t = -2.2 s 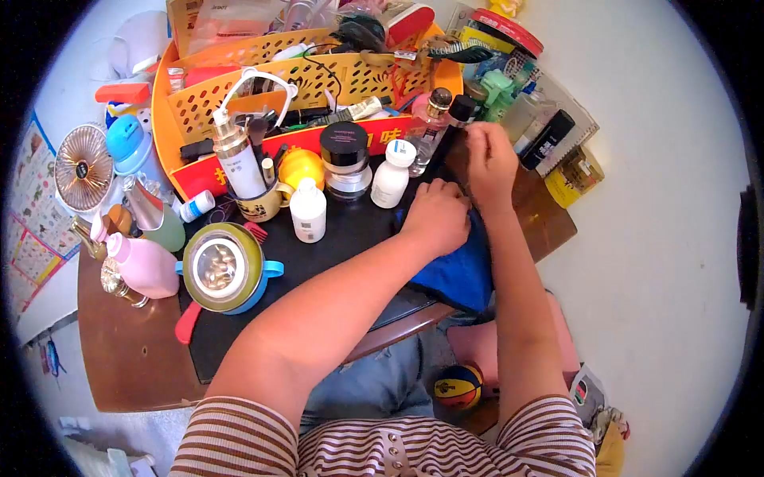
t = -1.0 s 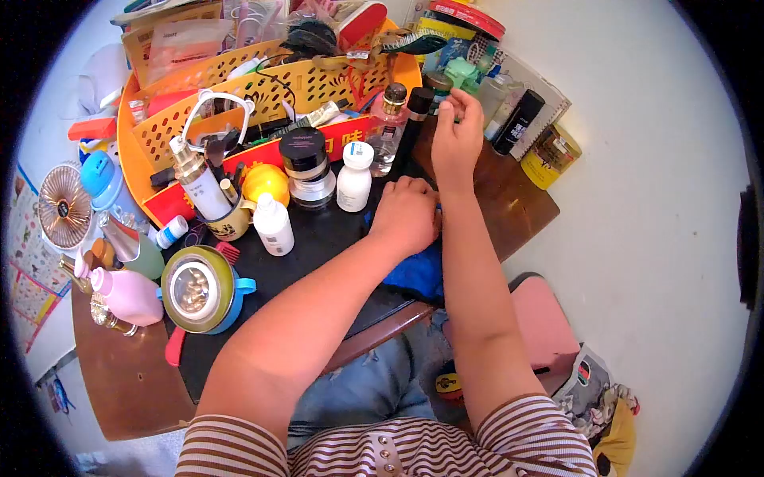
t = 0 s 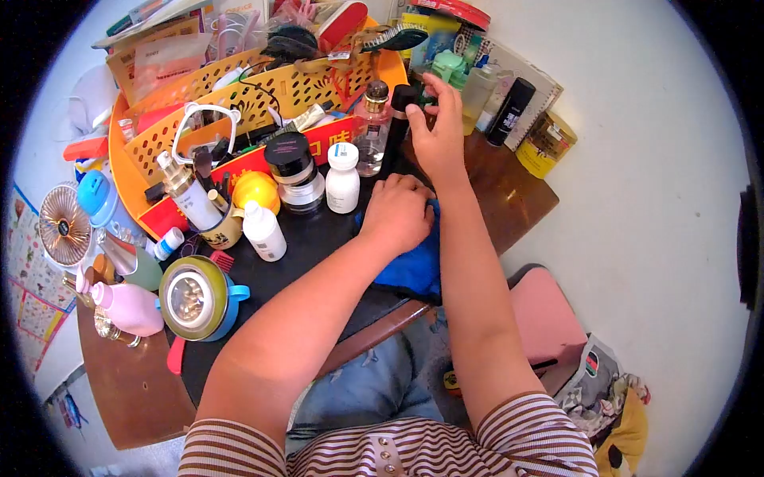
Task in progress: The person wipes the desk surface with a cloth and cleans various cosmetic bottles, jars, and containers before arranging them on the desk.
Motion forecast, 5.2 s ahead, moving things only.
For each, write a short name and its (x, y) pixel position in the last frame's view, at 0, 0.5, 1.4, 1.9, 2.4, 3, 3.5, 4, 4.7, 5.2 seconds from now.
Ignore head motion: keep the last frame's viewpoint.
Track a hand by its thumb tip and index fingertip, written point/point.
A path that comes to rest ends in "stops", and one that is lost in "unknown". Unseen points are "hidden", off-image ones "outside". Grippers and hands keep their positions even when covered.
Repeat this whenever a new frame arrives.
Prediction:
clear glass bottle with gold cap: (371, 128) (374, 135) (476, 129) (476, 122) (504, 123) (492, 118) stops
white pill bottle: (343, 178) (343, 178) (343, 178) (343, 178) (343, 178) (343, 178) (343, 178) (338, 183) (431, 128) (442, 136)
left hand: (426, 209)/(424, 196) (435, 205)/(428, 190) (428, 210)/(428, 197) (428, 209)/(429, 197) (428, 209)/(428, 196) (429, 209)/(427, 197) (423, 211)/(424, 195) (434, 200)/(432, 177) (426, 209)/(428, 196) (427, 210)/(429, 198)
right hand: (413, 105)/(428, 73) (366, 118)/(387, 99) (457, 120)/(505, 119) (449, 140)/(492, 134) (477, 140)/(513, 139) (483, 143)/(501, 134) (397, 134)/(397, 112) (337, 180)/(341, 122) (420, 116)/(461, 91) (430, 153)/(455, 146)

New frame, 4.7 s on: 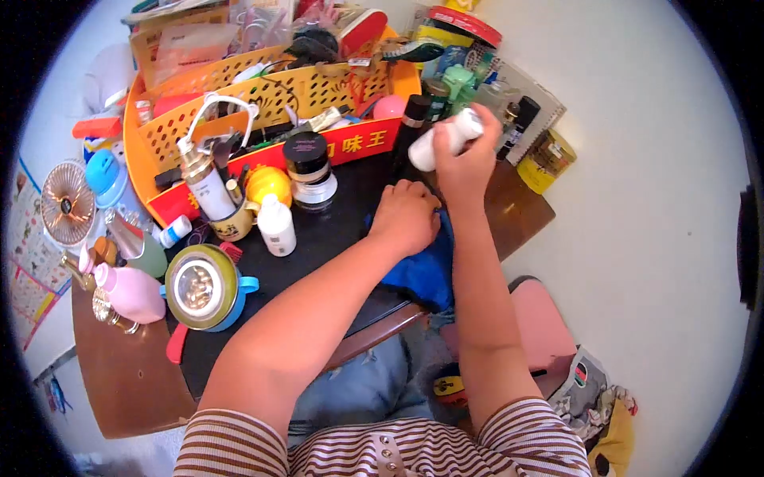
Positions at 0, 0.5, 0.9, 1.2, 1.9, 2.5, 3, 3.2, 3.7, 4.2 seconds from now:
white pill bottle: (444, 140) (449, 147) (449, 120) (449, 115) stops
tall black spray can with metallic band: (408, 132) (408, 132) (408, 132) (408, 132) (408, 132) (408, 132) (408, 132) (408, 132) (408, 132) (440, 175)
powder jar with printed black lid: (306, 155) (306, 155) (306, 155) (306, 155) (306, 155) (306, 155) (330, 156) (343, 150) (366, 137) (367, 137)
small cream jar with black lid: (312, 180) (312, 180) (312, 180) (312, 180) (312, 180) (311, 180) (335, 180) (346, 174) (366, 160) (366, 159)
round silver compact: (315, 196) (315, 196) (315, 196) (315, 196) (315, 196) (315, 195) (337, 196) (348, 189) (366, 176) (365, 174)
left hand: (432, 215)/(434, 203) (433, 217)/(434, 205) (432, 216)/(434, 206) (432, 216)/(434, 207) (431, 217)/(431, 207) (438, 223)/(433, 206) (440, 226)/(438, 208) (437, 224)/(438, 207) (431, 208)/(433, 200) (419, 199)/(422, 166)
right hand: (435, 128)/(474, 107) (437, 163)/(461, 158) (445, 143)/(455, 137) (439, 144)/(445, 134) (396, 117)/(396, 111) (322, 208)/(320, 155) (343, 206)/(344, 154) (352, 200)/(355, 151) (376, 175)/(386, 139) (446, 194)/(443, 171)

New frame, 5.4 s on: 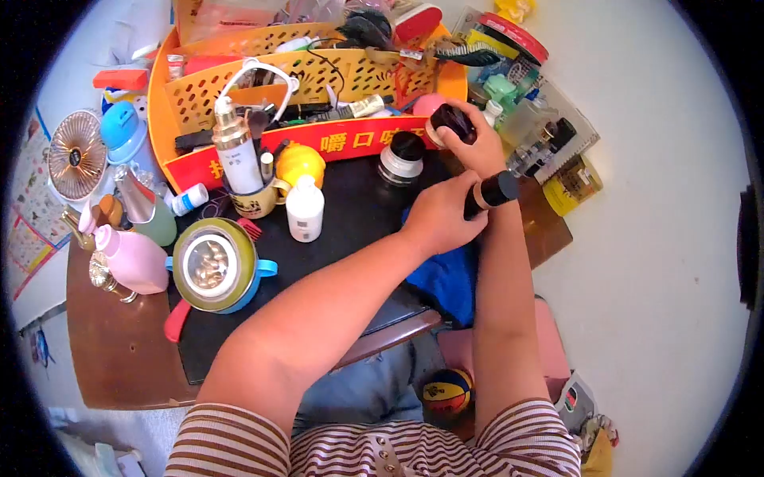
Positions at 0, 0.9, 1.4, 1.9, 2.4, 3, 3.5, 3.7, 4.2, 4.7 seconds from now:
tall black spray can with metallic band: (482, 198) (503, 220) (494, 213) (494, 212) (507, 214) (551, 219) (571, 227) (576, 224) (536, 244) (449, 252)
powder jar with printed black lid: (451, 125) (443, 159) (443, 159) (443, 148) (413, 153) (471, 149) (483, 138) (479, 127) (473, 123) (473, 123)
small cream jar with black lid: (403, 153) (409, 146) (457, 143) (458, 128) (417, 130) (474, 131) (487, 123) (484, 112) (480, 107) (480, 107)
round silver compact: (399, 172) (399, 172) (399, 172) (399, 172) (399, 169) (454, 162) (468, 149) (466, 138) stops
left hand: (483, 211)/(479, 187) (484, 225)/(484, 198) (484, 222)/(481, 201) (485, 223)/(482, 202) (484, 220)/(479, 191) (487, 220)/(486, 186) (487, 219)/(481, 200) (489, 218)/(483, 199) (480, 235)/(473, 210) (436, 233)/(419, 209)
right hand: (439, 130)/(450, 102) (415, 159)/(421, 121) (446, 162)/(463, 129) (442, 151)/(462, 116) (398, 185)/(417, 125) (448, 167)/(470, 133) (459, 155)/(484, 152) (469, 148)/(487, 145) (482, 148)/(483, 142) (474, 137)/(466, 130)

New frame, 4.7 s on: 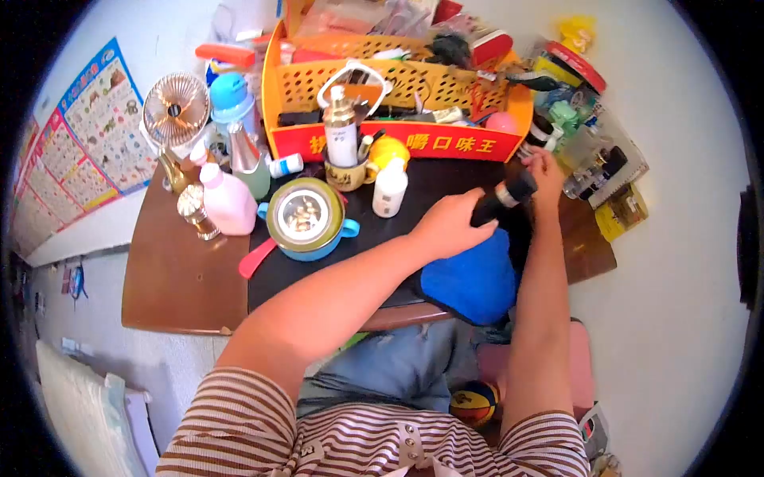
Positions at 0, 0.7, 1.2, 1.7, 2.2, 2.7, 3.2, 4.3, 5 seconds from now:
tall black spray can with metallic band: (499, 200) (498, 187) (489, 182) stops
powder jar with printed black lid: (536, 135) (536, 135) (536, 135) (536, 135) (536, 135) (534, 143) (534, 142) hidden (584, 207)
small cream jar with black lid: (543, 125) (543, 125) (543, 125) (543, 125) (543, 125) (542, 129) (541, 129) (597, 194) (594, 195)
round silver compact: (527, 153) (527, 153) (527, 153) (527, 153) (527, 153) (526, 152) (527, 150) hidden (577, 218)
blue two-handled bowl with green lid: (307, 219) (305, 220) (354, 191) (556, 180) (520, 181) (520, 181) (520, 181) (520, 181) (541, 178)
left hand: (494, 226)/(482, 205) (494, 213)/(477, 190) (485, 214)/(472, 184) (489, 209)/(475, 193) stops
right hand: (535, 154)/(529, 148) (351, 238)/(361, 226) (416, 217)/(424, 219) (570, 206)/(568, 210) (539, 165)/(548, 167) (518, 154)/(544, 154) (516, 153)/(545, 152) (572, 199)/(588, 193) (549, 190)/(552, 196)

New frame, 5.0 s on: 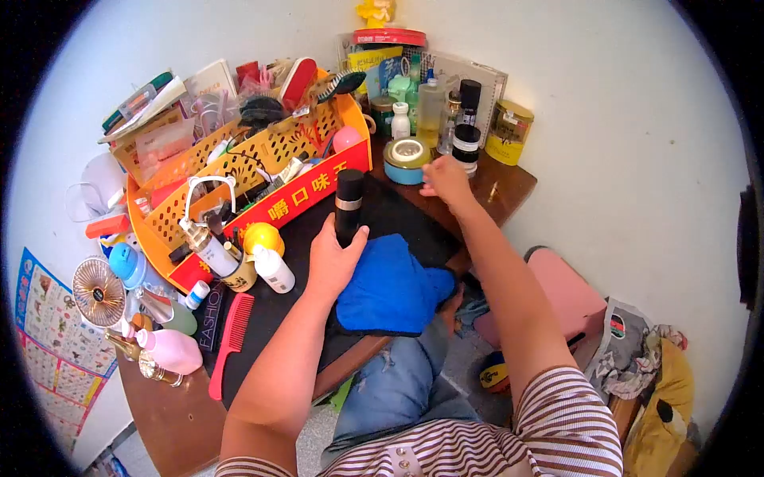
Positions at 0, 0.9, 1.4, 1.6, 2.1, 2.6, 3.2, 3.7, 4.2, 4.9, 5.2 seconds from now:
tall black spray can with metallic band: (347, 209) (352, 207) (349, 207) (347, 208) (343, 209) (344, 210) (343, 209) (338, 211) (307, 210) (389, 136) (393, 138)
powder jar with printed black lid: (464, 155) (457, 152) (453, 150) (435, 146) (417, 135) (415, 133) stops
small cream jar with black lid: (467, 138) (460, 136) (456, 135) (436, 129) (418, 118) (417, 118) stops
round silver compact: (464, 169) (454, 164) (447, 162) (432, 158) (415, 148) (414, 147) stops
blue two-handled bowl with green lid: (407, 161) (383, 142) stops
left hand: (365, 230)/(350, 223) (361, 229)/(350, 225) (363, 229)/(350, 223) (363, 230)/(347, 222) (365, 229)/(349, 222) (366, 231)/(348, 215) (366, 229)/(347, 219) (364, 232)/(346, 221) (342, 221)/(312, 211) (351, 235)/(343, 218) (354, 235)/(350, 223)
right hand: (422, 166)/(429, 168) (450, 122)/(459, 116) (438, 167)/(472, 153) (424, 167)/(450, 150) (414, 156)/(433, 148) (420, 150)/(429, 149) (422, 145)/(425, 147) (407, 133)/(406, 134) (333, 244)/(325, 214) (385, 160)/(402, 147) (383, 166)/(400, 155)

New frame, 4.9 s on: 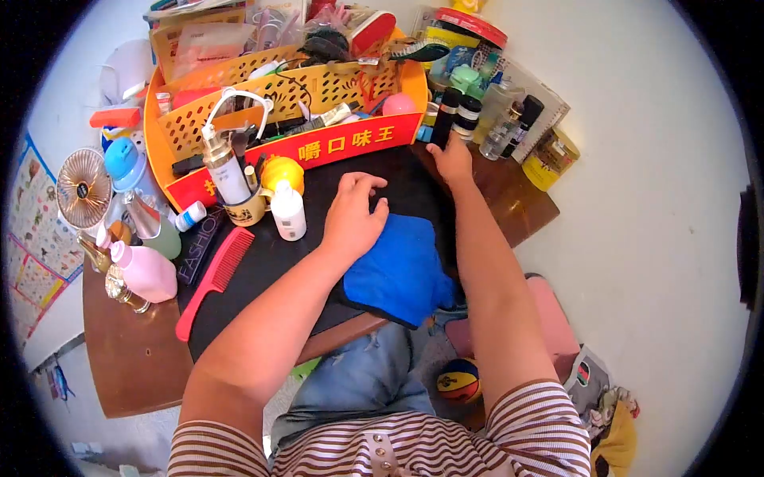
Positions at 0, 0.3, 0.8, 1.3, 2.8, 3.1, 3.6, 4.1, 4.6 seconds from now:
white lotion bottle: (288, 211) (288, 211) (288, 211) (288, 211) (305, 193) (442, 123) (432, 146) (470, 142) (460, 136)
left hand: (382, 203)/(379, 182) (384, 203)/(383, 190) (386, 207)/(387, 202) (386, 207)/(388, 205) (399, 214)/(403, 204) (389, 209)/(390, 207) stops
right hand: (430, 140)/(449, 134) (425, 145)/(444, 140) (429, 144)/(448, 136) (434, 147)/(451, 135) (305, 207)/(318, 167) (426, 122)/(453, 116) (422, 153)/(444, 145) (459, 152)/(474, 149) (451, 151)/(463, 149)

